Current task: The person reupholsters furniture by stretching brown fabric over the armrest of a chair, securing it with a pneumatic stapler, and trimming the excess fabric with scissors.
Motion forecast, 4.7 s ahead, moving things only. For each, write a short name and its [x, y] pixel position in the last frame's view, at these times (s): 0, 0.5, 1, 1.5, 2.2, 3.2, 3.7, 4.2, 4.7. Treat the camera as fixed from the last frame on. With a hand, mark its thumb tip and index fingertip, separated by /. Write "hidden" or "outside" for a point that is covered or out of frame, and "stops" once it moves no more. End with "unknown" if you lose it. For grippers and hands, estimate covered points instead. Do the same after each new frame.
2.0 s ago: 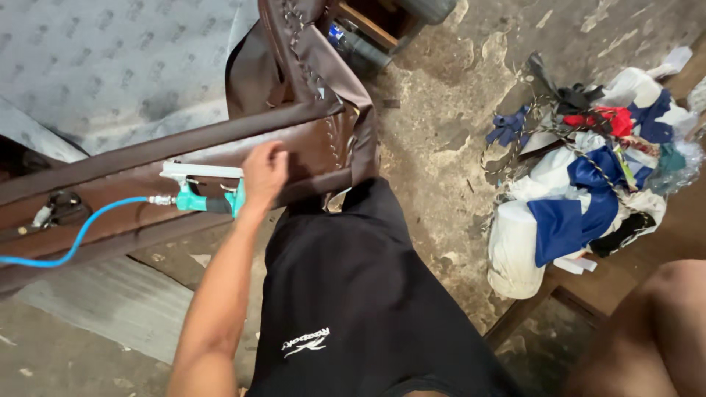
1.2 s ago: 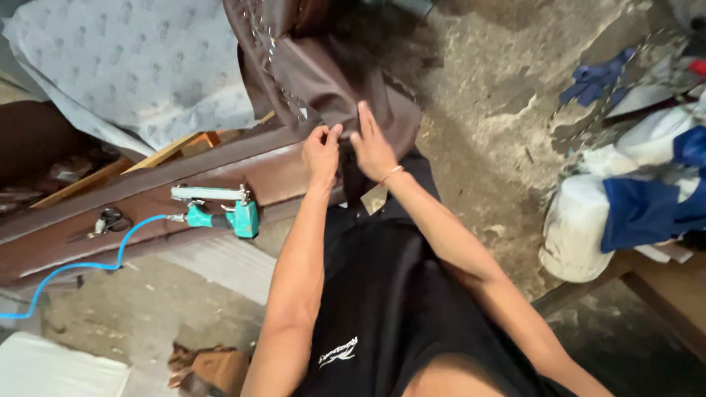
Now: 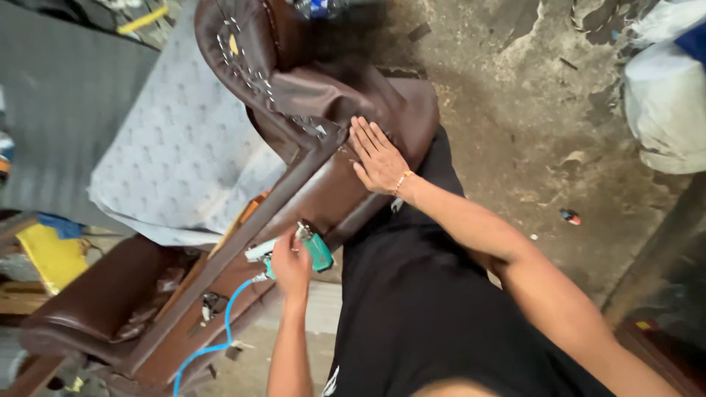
teal pneumatic stapler: [291, 251] [292, 253] [326, 149] [327, 155] [341, 147] [308, 217] stops
brown leather upholstery sheet: [370, 107] [374, 110] [378, 112] [379, 118] [381, 116] [359, 107] [358, 105] [362, 109] [365, 113]
left hand: [301, 239]/[297, 227] [305, 269]/[294, 253] [341, 159]/[331, 152] [345, 169]/[333, 157] [357, 159]/[343, 156] [376, 150]/[363, 144] [376, 145]/[371, 147] [370, 145]/[364, 150] [368, 145]/[362, 150]
right hand: [355, 168]/[354, 131] [349, 176]/[350, 136] [348, 179]/[348, 143] [347, 175]/[347, 150] [348, 174]/[345, 160] [393, 142]/[394, 124] [392, 143]/[391, 117] [395, 156]/[383, 127] [393, 176]/[381, 151]

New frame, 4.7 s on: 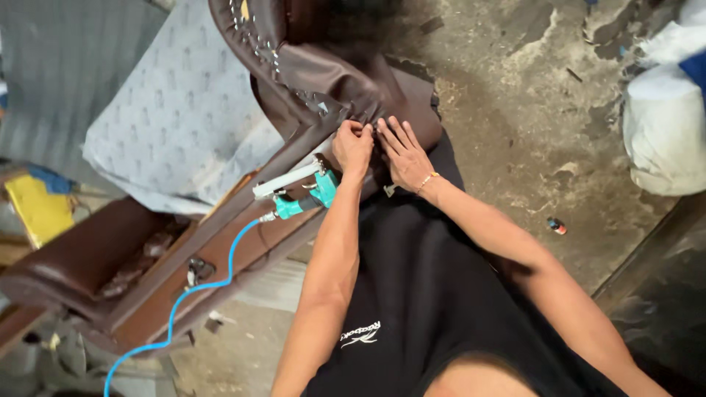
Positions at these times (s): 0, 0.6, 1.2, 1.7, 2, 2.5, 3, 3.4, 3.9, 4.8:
teal pneumatic stapler: [300, 191] [300, 191] [308, 177] [308, 138] [329, 124] [341, 120] [346, 121] [329, 124] [347, 137] [351, 145]
brown leather upholstery sheet: [370, 94] [373, 96] [394, 91] [402, 98] [407, 96] [407, 98] [412, 102] [421, 101] [404, 102] [414, 102]
left hand: [369, 125]/[362, 129] [367, 123]/[362, 127] [323, 197]/[313, 170] [329, 156]/[314, 149] [344, 139]/[329, 133] [363, 142]/[346, 134] [359, 142]/[344, 128] [343, 143]/[326, 138] [359, 153]/[344, 149] [355, 161]/[351, 147]
right hand: [389, 158]/[380, 132] [380, 149]/[379, 125] [345, 153]/[363, 112] [340, 162]/[360, 119] [339, 162]/[357, 125] [340, 160]/[351, 130] [341, 162]/[350, 140] [371, 154]/[371, 139] [373, 162]/[373, 141] [380, 168]/[377, 155]

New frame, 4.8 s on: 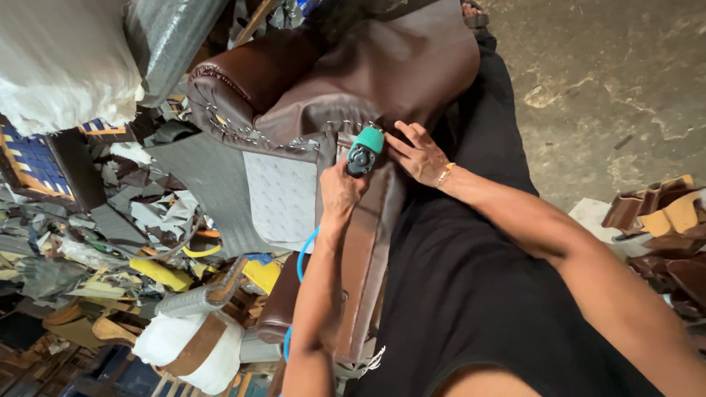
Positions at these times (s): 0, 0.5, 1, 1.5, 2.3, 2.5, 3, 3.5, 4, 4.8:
teal pneumatic stapler: [363, 153] [357, 211] [363, 207] [363, 207] [363, 207] [363, 207] [359, 217] [315, 212] [306, 150] [329, 196]
brown leather upholstery sheet: [392, 73] [348, 108] [343, 100] [323, 97] [320, 91] [325, 89] [335, 108] [345, 101] [357, 86] [348, 93]
left hand: [369, 169]/[358, 159] [369, 228]/[351, 207] [293, 127]/[304, 137] [295, 126]/[299, 145] [294, 130]/[301, 147] [295, 129]/[303, 143] [369, 227]/[349, 213] [317, 222]/[307, 218] [302, 161]/[293, 159] [330, 213]/[314, 201]
right hand: [400, 157]/[390, 147] [354, 146]/[349, 136] [315, 135]/[307, 133] [313, 137]/[298, 128] [330, 143]/[312, 137] [317, 150]/[293, 134] [317, 163]/[294, 139] [315, 173]/[292, 147] [317, 178]/[290, 159] [345, 130]/[337, 130]

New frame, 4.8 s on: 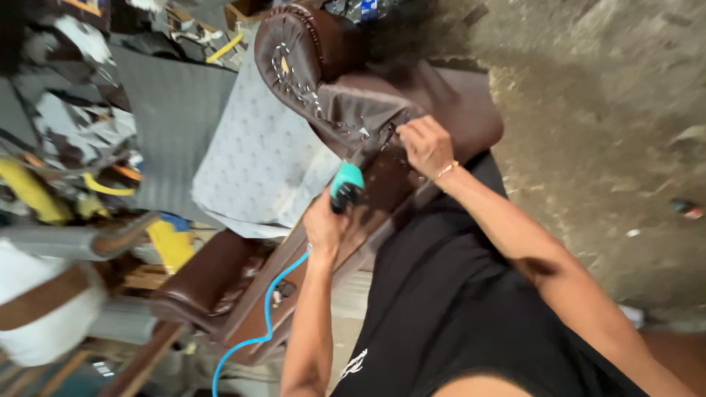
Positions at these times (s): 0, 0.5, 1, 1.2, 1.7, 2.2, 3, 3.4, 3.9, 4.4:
teal pneumatic stapler: [344, 190] [387, 207] [469, 220] [490, 207] [452, 144] [436, 129] [439, 114] [450, 144] [428, 126] [431, 105]
brown leather upholstery sheet: [425, 108] [398, 123] [408, 114] [408, 105] [402, 101] [398, 97] [394, 94] [397, 102] [391, 101] [382, 106]
left hand: [351, 205]/[340, 188] [394, 231]/[373, 203] [470, 229]/[445, 225] [494, 215]/[478, 214] [447, 149]/[445, 157] [422, 126]/[430, 128] [428, 105]/[436, 111] [434, 133]/[452, 134] [414, 122]/[425, 126] [414, 105]/[427, 110]
right hand: [404, 138]/[398, 134] [384, 120]/[375, 131] [393, 112]/[383, 120] [393, 106]/[384, 109] [395, 114]/[391, 116] [392, 120]/[388, 122] [395, 120]/[390, 121] [394, 119]/[390, 123] [389, 112]/[388, 117] [386, 124]/[379, 135]

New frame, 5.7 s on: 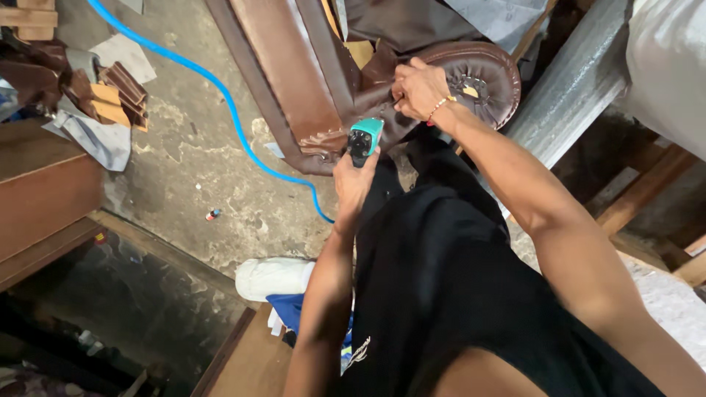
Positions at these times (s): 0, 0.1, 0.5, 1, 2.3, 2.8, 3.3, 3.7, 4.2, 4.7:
teal pneumatic stapler: [364, 141] [366, 140] [374, 139] [383, 128] [303, 146] [329, 124] [384, 93] [381, 99] [365, 103] [322, 122]
brown leather upholstery sheet: [394, 116] [394, 116] [399, 115] [408, 110] [388, 129] [383, 134] [386, 129] [384, 134] [383, 136] [366, 142]
left hand: [377, 147]/[363, 146] [378, 148]/[365, 147] [384, 148]/[371, 145] [393, 138]/[380, 134] [306, 162]/[295, 149] [335, 136]/[320, 127] [386, 110]/[380, 94] [380, 116]/[374, 99] [367, 121]/[356, 107] [315, 138]/[307, 123]
right hand: [400, 105]/[402, 100] [398, 103]/[400, 98] [395, 101]/[399, 94] [394, 99]/[398, 84] [419, 105]/[420, 90] [421, 113]/[411, 99] [419, 124]/[414, 103] [418, 121]/[413, 100] [415, 127]/[416, 105] [393, 177]/[405, 168]

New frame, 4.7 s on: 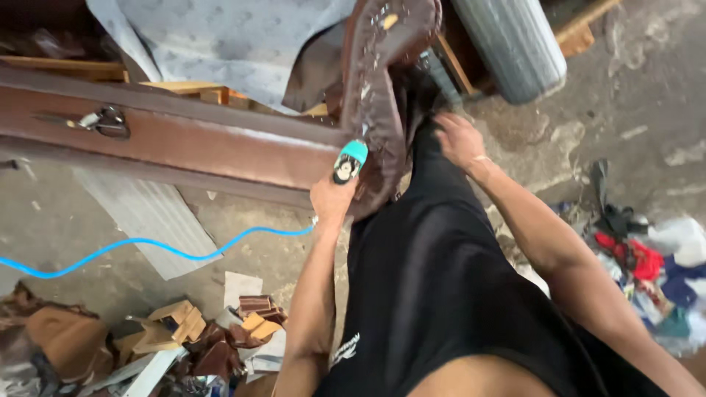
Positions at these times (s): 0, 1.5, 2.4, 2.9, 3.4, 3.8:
teal pneumatic stapler: [349, 163] [293, 171] stops
brown leather upholstery sheet: [388, 138] [386, 141] [388, 168] [380, 176] [396, 145] [392, 138]
left hand: [355, 175]/[341, 174] [378, 135]/[392, 109] [384, 131]/[395, 111] [390, 130]/[393, 106] [349, 222]/[339, 215] [360, 223]/[356, 222]
right hand: [435, 133]/[433, 116] [376, 176]/[382, 186] [381, 205]/[368, 189] [352, 203]/[347, 197] [395, 206]/[395, 201] [355, 199]/[348, 199]

